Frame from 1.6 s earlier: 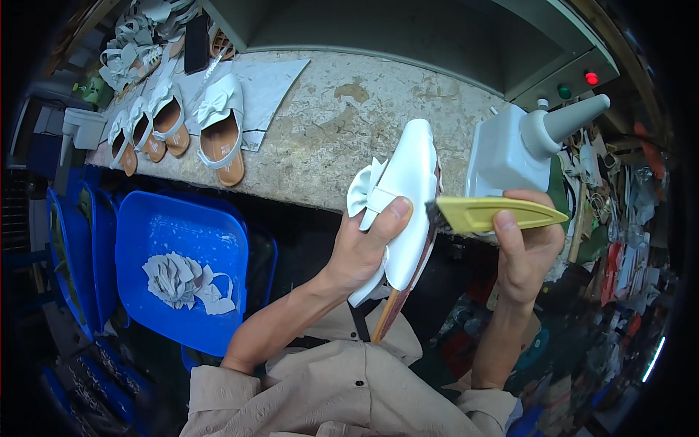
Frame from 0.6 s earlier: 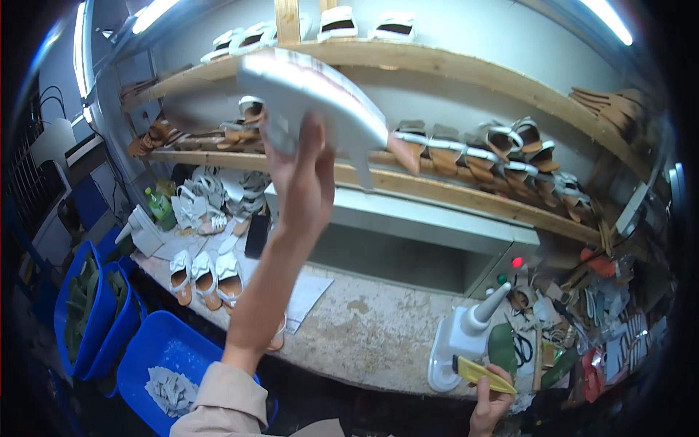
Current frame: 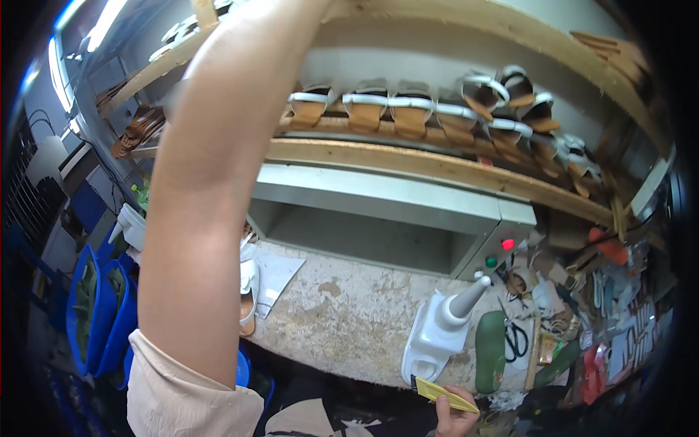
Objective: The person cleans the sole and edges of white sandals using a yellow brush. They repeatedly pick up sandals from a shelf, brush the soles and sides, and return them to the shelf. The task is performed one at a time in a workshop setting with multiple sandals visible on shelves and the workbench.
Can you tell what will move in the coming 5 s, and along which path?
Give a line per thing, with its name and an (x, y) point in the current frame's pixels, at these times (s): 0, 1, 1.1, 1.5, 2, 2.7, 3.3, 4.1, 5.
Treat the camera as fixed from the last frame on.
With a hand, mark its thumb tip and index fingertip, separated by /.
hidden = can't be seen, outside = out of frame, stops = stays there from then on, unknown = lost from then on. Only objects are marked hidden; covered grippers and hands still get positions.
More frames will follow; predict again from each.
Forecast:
yellow brush: (443, 395) (453, 428) (465, 431) (437, 431) (402, 427) (443, 378) (445, 370) (411, 397) (400, 414)
white sandal with bow: (483, 95) (480, 80) (527, 82) (495, 370) (348, 423) (337, 392) (343, 386) (354, 385) (355, 397)
left hand: outside (504, 106)/(508, 91) (521, 122)/(526, 102) (412, 394)/(440, 389) (363, 398)/(380, 417) (321, 372)/(353, 380) (333, 383)/(356, 368) (350, 409)/(366, 387) (354, 415)/(371, 387)
right hand: (441, 397)/(446, 388) (467, 422)/(456, 415) (472, 420)/(468, 410) (449, 398)/(464, 364) (393, 424)/(384, 405) (443, 381)/(444, 372) (446, 371)/(445, 365) (413, 402)/(423, 390) (401, 421)/(402, 418)

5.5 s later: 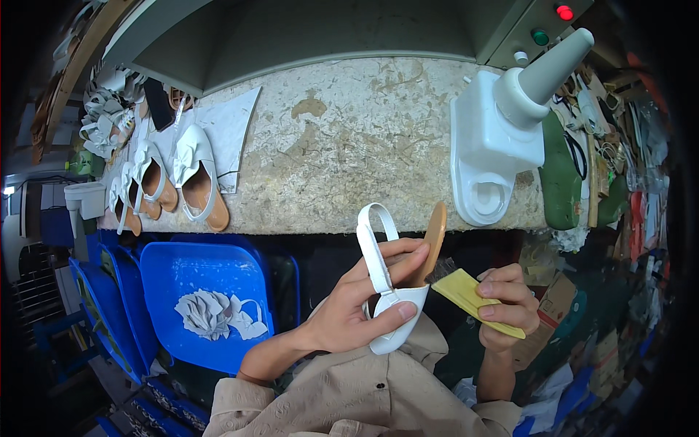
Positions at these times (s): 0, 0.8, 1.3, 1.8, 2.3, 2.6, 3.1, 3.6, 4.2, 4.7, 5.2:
yellow brush: (474, 300) (479, 290) (472, 313) (459, 305) (456, 299) (446, 338) (450, 339) (439, 317) (479, 319) (516, 211) (501, 232)
white sandal with bow: (402, 286) (397, 286) (397, 272) (393, 273) (395, 274) (395, 270) (396, 266) (396, 257) (388, 251) (369, 256) (376, 258)
left hand: (409, 309)/(426, 253) (401, 296)/(413, 239) (399, 286)/(403, 227) (386, 280)/(400, 230) (384, 269)/(396, 224) (384, 260)/(396, 220) (383, 258)/(398, 220) (385, 254)/(392, 209) (360, 229)/(388, 212) (327, 263)/(366, 233) (344, 248)/(377, 229)
right hand: (472, 319)/(477, 310) (476, 296)/(491, 281) (463, 312)/(482, 305) (445, 312)/(457, 306) (453, 307)/(463, 295) (451, 344)/(450, 339) (446, 344)/(454, 339) (430, 327)/(442, 313) (485, 332)/(485, 316) (517, 217)/(517, 203) (509, 231)/(504, 212)

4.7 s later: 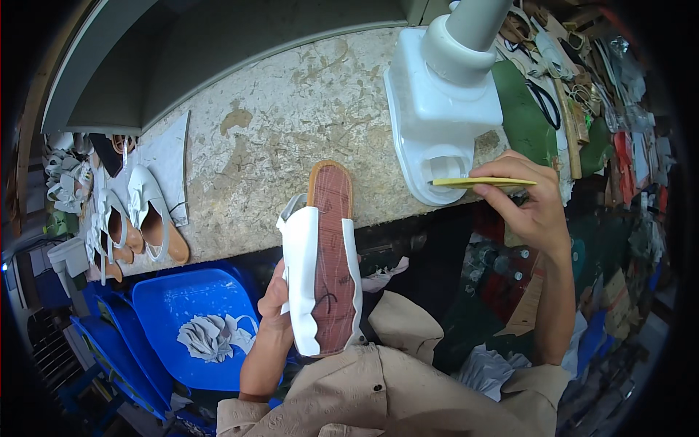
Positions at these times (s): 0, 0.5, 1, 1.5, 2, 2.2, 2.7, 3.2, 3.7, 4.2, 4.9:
yellow brush: (481, 182) (465, 211) (401, 297) (408, 304) (397, 327) (436, 293) (404, 292) (408, 317) (380, 346) (366, 367) (411, 316)
white sandal with bow: (324, 262) (332, 263) (307, 245) (312, 238) (314, 236) (310, 239) (303, 238) (305, 238) (301, 240) (294, 243) (304, 240)
left hand: (275, 282)/(322, 235) (294, 261)/(329, 231) (307, 294)/(289, 213) (296, 254)/(295, 205) (299, 247)/(299, 205) (298, 256)/(293, 207) (315, 281)/(288, 218) (311, 280)/(288, 218) (305, 280)/(282, 211) (288, 278)/(278, 218) (286, 250)/(274, 195)
right hand: (484, 189)/(479, 173) (474, 209)/(465, 187) (403, 300)/(402, 277) (414, 303)/(416, 287) (405, 322)/(396, 331) (442, 301)/(447, 287) (402, 298)/(407, 279) (406, 321)/(404, 314) (380, 356)/(379, 356) (374, 372)/(365, 376) (405, 320)/(416, 310)

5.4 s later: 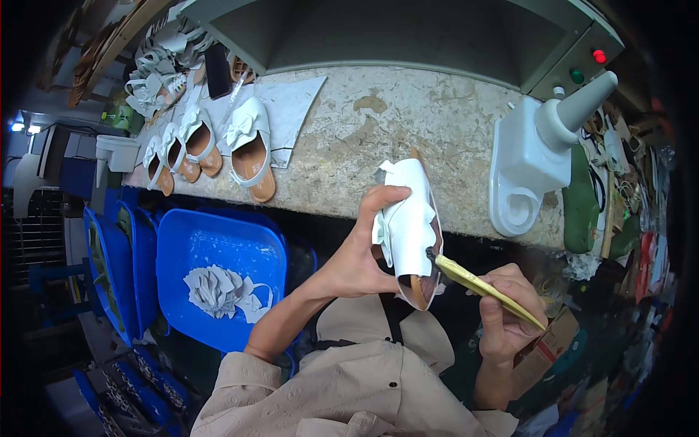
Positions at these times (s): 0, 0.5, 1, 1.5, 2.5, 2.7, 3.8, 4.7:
yellow brush: (486, 290) (499, 289) (483, 301) (497, 311) (533, 265) (565, 243) (536, 271) (523, 300)
white sandal with bow: (412, 227) (407, 224) (409, 228) (413, 232) (410, 230) (398, 235) (432, 248) (430, 252)
left hand: (415, 296)/(405, 190) (420, 273)/(409, 185) (420, 276)/(412, 187) (418, 280)/(416, 193) (413, 280)/(419, 199) (410, 278)/(402, 196) (437, 296)/(434, 227) (432, 293)/(438, 224)
right hand: (480, 295)/(495, 281) (496, 299)/(515, 281) (479, 304)/(492, 305) (497, 316)/(503, 314) (542, 275)/(550, 245) (565, 253)/(574, 233) (536, 280)/(557, 257) (522, 308)/(541, 293)

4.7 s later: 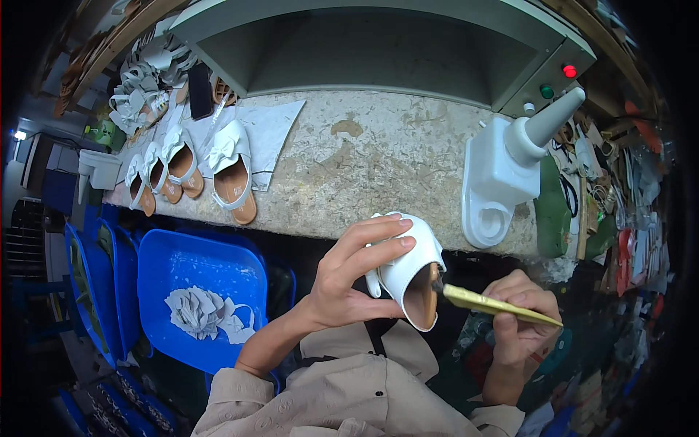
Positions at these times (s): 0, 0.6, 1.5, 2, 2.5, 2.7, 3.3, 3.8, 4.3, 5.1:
yellow brush: (497, 305) (495, 321) (516, 324) (512, 272) (515, 273) (512, 279) (507, 278) (492, 282) (532, 249) (516, 227)
white sandal with bow: (407, 268) (416, 270) (414, 273) (402, 262) (399, 255) (399, 254) (396, 260) (396, 266) (365, 247) (381, 264)
left hand: (411, 305)/(413, 242) (421, 308)/(421, 236) (414, 309)/(420, 241) (408, 311)/(416, 255) (399, 304)/(416, 264) (401, 298)/(412, 268) (400, 303)/(408, 273) (395, 302)/(406, 295) (308, 256)/(348, 203) (353, 251)/(376, 232)
right hand: (496, 311)/(514, 297) (490, 333)/(508, 319) (518, 335)/(525, 314) (525, 276)/(524, 248) (527, 277)/(525, 250) (524, 281)/(523, 257) (517, 280)/(511, 255) (503, 280)/(497, 257) (533, 252)/(537, 241) (521, 230)/(517, 219)

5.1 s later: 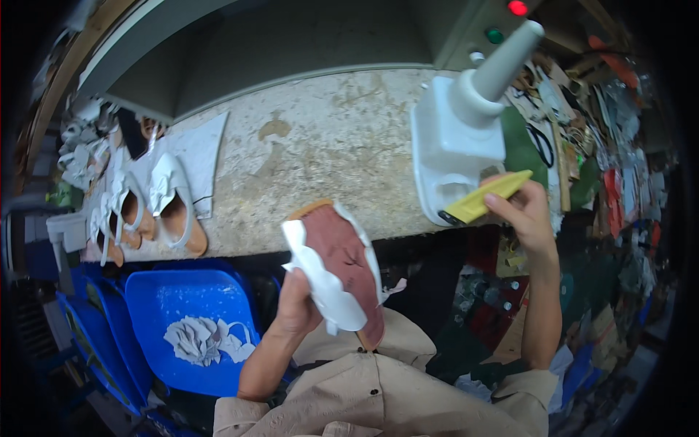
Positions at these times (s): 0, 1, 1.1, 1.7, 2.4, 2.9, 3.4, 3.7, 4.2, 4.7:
yellow brush: (484, 198) (441, 295) (441, 299) (416, 317) (406, 318) (429, 294) (430, 289) (416, 302) (417, 326) (418, 342)
white sandal with bow: (335, 271) (358, 282) (359, 282) (358, 284) (357, 286) (359, 276) (357, 266) (351, 259) (351, 256) (351, 253)
left hand: (297, 269)/(327, 235) (372, 305)/(358, 237) (370, 304)/(358, 237) (353, 289)/(357, 237) (338, 270)/(356, 238) (334, 264)/(352, 224) (363, 284)/(346, 230) (359, 275)/(344, 234) (357, 267)/(343, 229) (362, 265)/(344, 227)
right hand: (489, 200)/(483, 188) (434, 299)/(453, 289) (433, 302)/(452, 292) (414, 333)/(429, 321) (404, 341)/(413, 327) (426, 304)/(441, 288) (428, 299)/(441, 278) (411, 306)/(423, 294) (410, 331)/(421, 323) (414, 352)/(419, 348)

